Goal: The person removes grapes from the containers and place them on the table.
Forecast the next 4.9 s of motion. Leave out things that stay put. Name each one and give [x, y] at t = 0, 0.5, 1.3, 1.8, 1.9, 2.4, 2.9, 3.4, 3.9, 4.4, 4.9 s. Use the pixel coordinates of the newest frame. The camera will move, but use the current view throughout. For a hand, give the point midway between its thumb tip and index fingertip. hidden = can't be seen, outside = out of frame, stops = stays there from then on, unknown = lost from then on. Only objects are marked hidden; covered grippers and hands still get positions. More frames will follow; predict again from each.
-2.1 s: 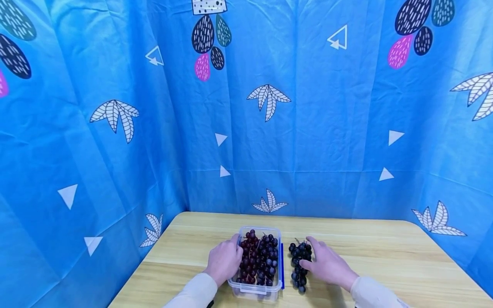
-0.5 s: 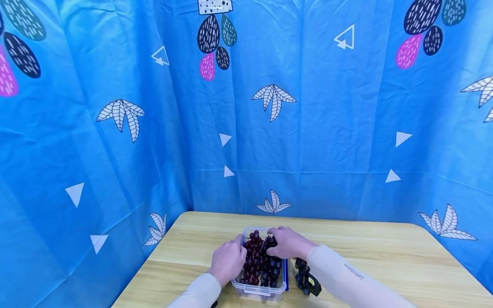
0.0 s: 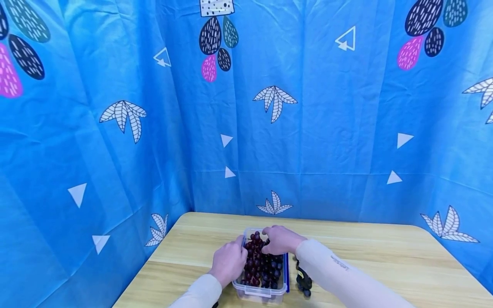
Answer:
right hand: [259, 243] [258, 245] [261, 249] [261, 248] [261, 248] [263, 246] [264, 247] [264, 249] stops

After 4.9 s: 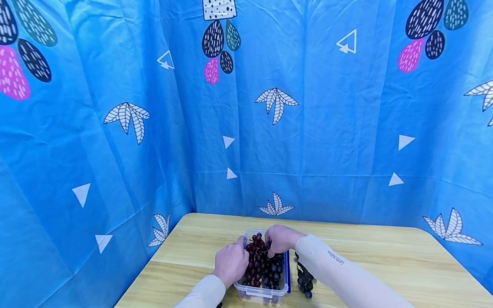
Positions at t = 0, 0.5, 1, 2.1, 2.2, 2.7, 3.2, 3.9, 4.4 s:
dark purple grape bunch: [273, 266] [273, 266] [272, 265] [270, 261] [270, 260] [270, 251] [283, 243] [313, 249] [334, 260]
right hand: [264, 253] [265, 253] [264, 253] [262, 247] [262, 246] [263, 235] [276, 227] [308, 230] [327, 243]

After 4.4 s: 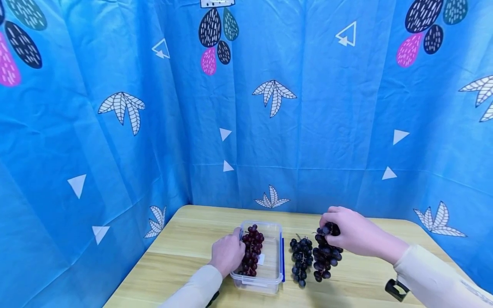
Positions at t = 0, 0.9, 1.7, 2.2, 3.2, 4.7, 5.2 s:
dark purple grape bunch: [327, 252] [346, 272] [336, 264] [332, 263] stops
right hand: [321, 236] [338, 254] [331, 245] [324, 243] [319, 236] [322, 236] [319, 239]

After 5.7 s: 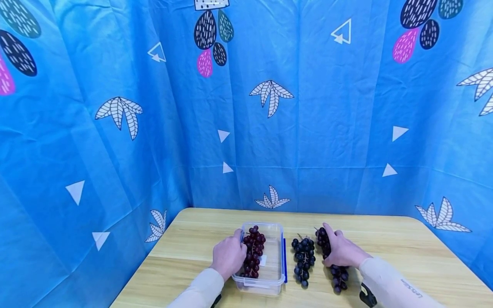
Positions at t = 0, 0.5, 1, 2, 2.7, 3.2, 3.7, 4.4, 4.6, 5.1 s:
dark purple grape bunch: [333, 259] [332, 259] [331, 259] [324, 251] stops
right hand: [321, 243] [320, 243] [318, 240] [298, 226] [272, 225] [259, 228] [251, 235] [246, 237] stops

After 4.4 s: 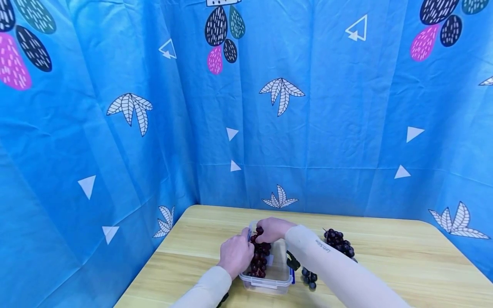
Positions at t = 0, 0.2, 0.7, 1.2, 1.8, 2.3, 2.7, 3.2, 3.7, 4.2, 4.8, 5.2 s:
red grape bunch: [260, 252] [260, 252] [260, 252] [260, 252] [260, 252] [260, 254] [260, 254] [261, 253] [261, 252] [265, 251] [271, 249] [276, 246]
right hand: [253, 236] [252, 235] [252, 234] [252, 235] [253, 236] [251, 238] [253, 240] [254, 238] [255, 238] [257, 236] [262, 230] [265, 226]

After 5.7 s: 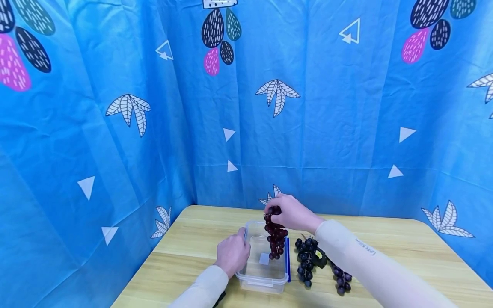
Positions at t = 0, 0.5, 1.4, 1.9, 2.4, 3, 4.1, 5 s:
red grape bunch: [276, 233] [279, 224] [304, 211] [327, 216] [348, 224] [373, 242] [400, 267] [384, 259]
right hand: [265, 217] [270, 208] [296, 192] [319, 198] [340, 204] [361, 221] [387, 245] [371, 237]

